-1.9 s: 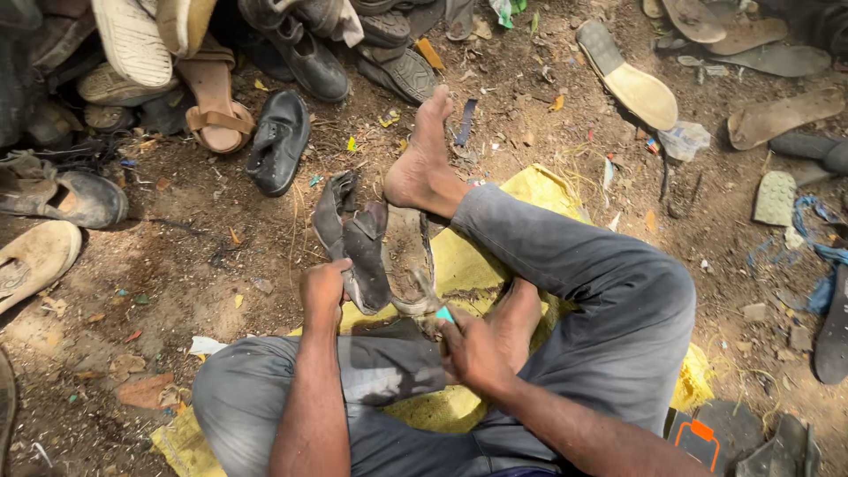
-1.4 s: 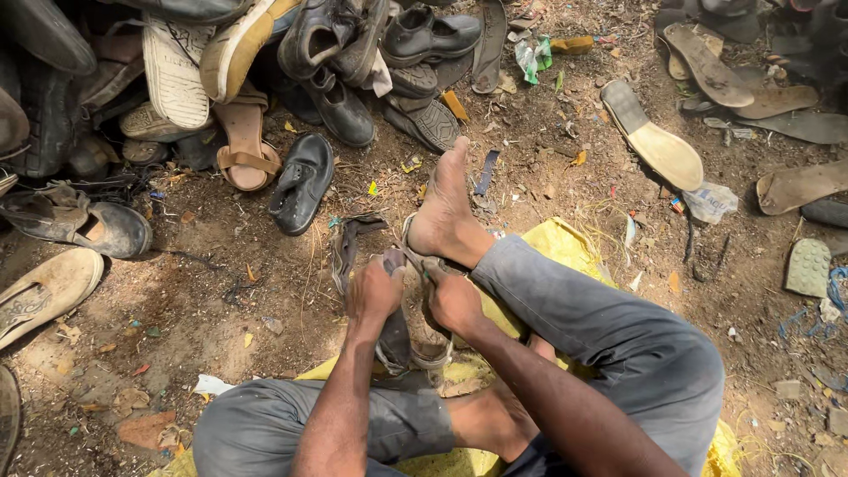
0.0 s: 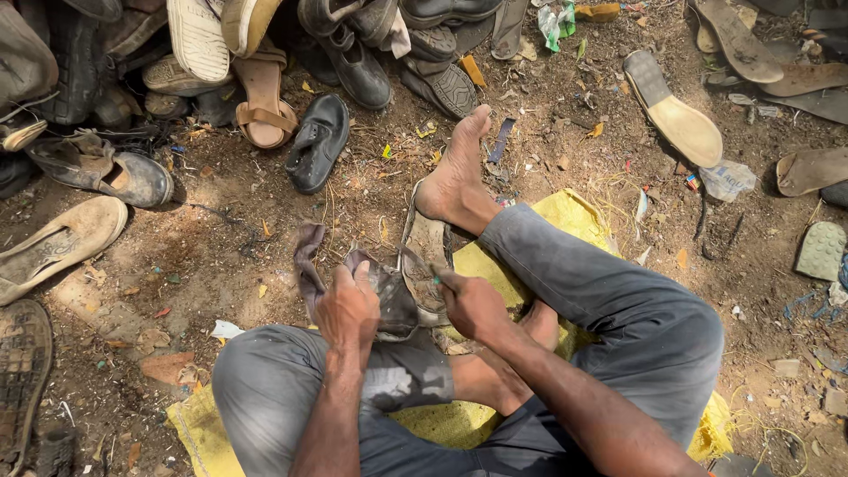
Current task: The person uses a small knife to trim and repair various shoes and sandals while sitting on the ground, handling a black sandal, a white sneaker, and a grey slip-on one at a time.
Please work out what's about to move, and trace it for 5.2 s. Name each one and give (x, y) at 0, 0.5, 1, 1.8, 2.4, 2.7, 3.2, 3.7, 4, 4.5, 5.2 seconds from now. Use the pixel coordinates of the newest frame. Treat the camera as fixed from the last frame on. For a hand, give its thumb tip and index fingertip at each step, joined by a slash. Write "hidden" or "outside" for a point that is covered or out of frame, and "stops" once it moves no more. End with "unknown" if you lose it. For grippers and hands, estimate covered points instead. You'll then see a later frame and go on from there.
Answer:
small knife with teal handle: (433, 277) (423, 305) (458, 296) (469, 264) (455, 278) (432, 288) (448, 276) (480, 237) (474, 245) (435, 267) (438, 252)
worn grey shoe upper: (375, 291) (371, 302) (353, 324) (377, 242) (402, 251) (383, 242) outside hidden hidden hidden hidden
worn white-edged shoe sole: (425, 262) (418, 256) (416, 255) (435, 265) (435, 265) (435, 265) (435, 265) (424, 257) (378, 264) hidden hidden
small black leather shoe: (319, 142) (319, 142) (319, 142) (319, 142) (319, 142) (319, 142) (319, 142) (319, 142) (319, 142) (319, 142) (379, 236)
left hand: (366, 264)/(352, 278) (372, 289)/(359, 306) (364, 318)/(355, 336) (354, 228)/(342, 227) (461, 273)/(418, 230) (411, 243)/(409, 251) (702, 52)/outside (415, 278)/(393, 288) (349, 267)/(331, 271) (265, 211)/(252, 201) (367, 271)/(362, 248)
right hand: (441, 291)/(431, 274) (447, 322)/(418, 293) (481, 319)/(463, 295) (488, 286)/(480, 266) (460, 287)/(451, 271) (448, 301)/(435, 281) (459, 289)/(453, 275) (485, 251)/(480, 267) (480, 260)/(476, 274) (441, 277)/(447, 285) (447, 265)/(447, 276)

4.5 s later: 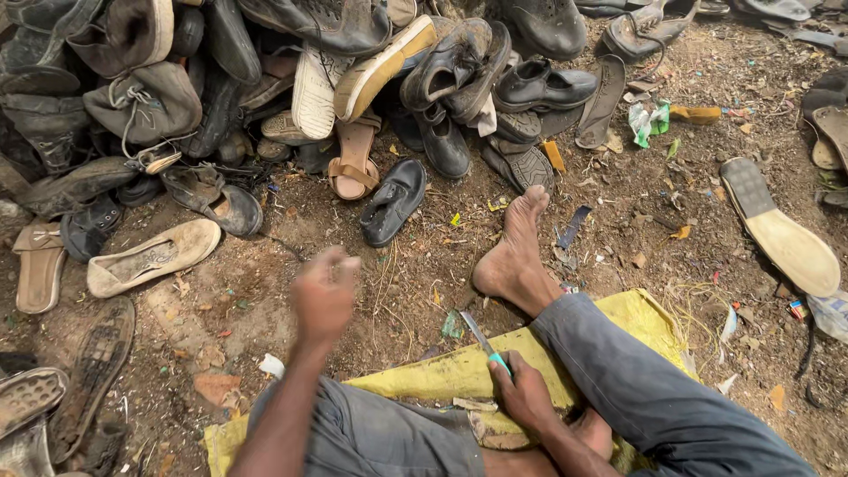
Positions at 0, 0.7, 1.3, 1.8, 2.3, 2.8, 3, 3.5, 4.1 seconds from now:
small knife with teal handle: (489, 351) (495, 337) (500, 371) (493, 360) (477, 346) (466, 348) (462, 349) (473, 361) (461, 363)
small black leather shoe: (394, 201) (441, 309) (454, 315) (450, 313) (444, 312) (440, 314) (441, 321) (447, 316) (448, 317)
left hand: (346, 270)/(337, 258) (422, 340)/(423, 317) (437, 324)/(443, 317) (447, 336)/(447, 332) (436, 348)/(431, 331) (428, 341)/(433, 338) (432, 341)/(431, 336) (435, 345)/(432, 341) (438, 345)/(434, 338)
right hand: (493, 363)/(498, 373) (502, 353)/(500, 364) (508, 389)/(500, 389) (497, 377)/(505, 374) (485, 363)/(492, 360) (454, 340)/(463, 349) (480, 371)/(481, 366) (493, 387)/(495, 379) (465, 381)/(468, 388)

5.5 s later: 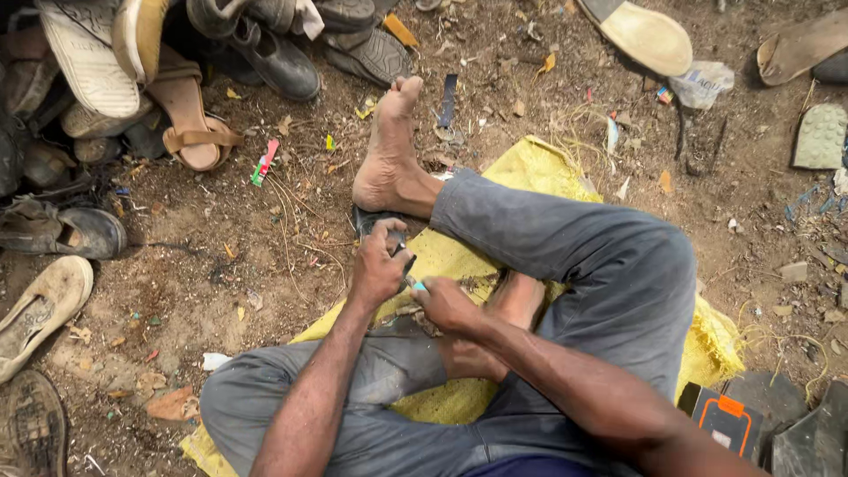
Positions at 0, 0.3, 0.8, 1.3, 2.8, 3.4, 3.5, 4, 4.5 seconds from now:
small knife with teal handle: (415, 284) (415, 281) (425, 283) (431, 279) (418, 272) (410, 271) (413, 292) (420, 327) (429, 301)
small black leather shoe: (384, 236) (389, 235) (411, 239) (424, 242) (375, 268) (374, 258) (373, 270) (372, 274) (364, 247)
left hand: (410, 259)/(404, 234) (418, 245)/(404, 226) (426, 219)/(410, 210) (428, 252)/(420, 218) (393, 229)/(385, 241) (368, 232)/(364, 251) (365, 235)/(363, 255) (357, 237)/(361, 245) (391, 244)/(374, 245)
right hand: (414, 295)/(425, 298) (413, 292)/(420, 302) (423, 290)/(426, 298) (427, 280)/(433, 286) (417, 280)/(427, 286) (409, 288)/(421, 290) (414, 298)/(425, 302) (421, 336)/(431, 345) (430, 306)/(440, 318)

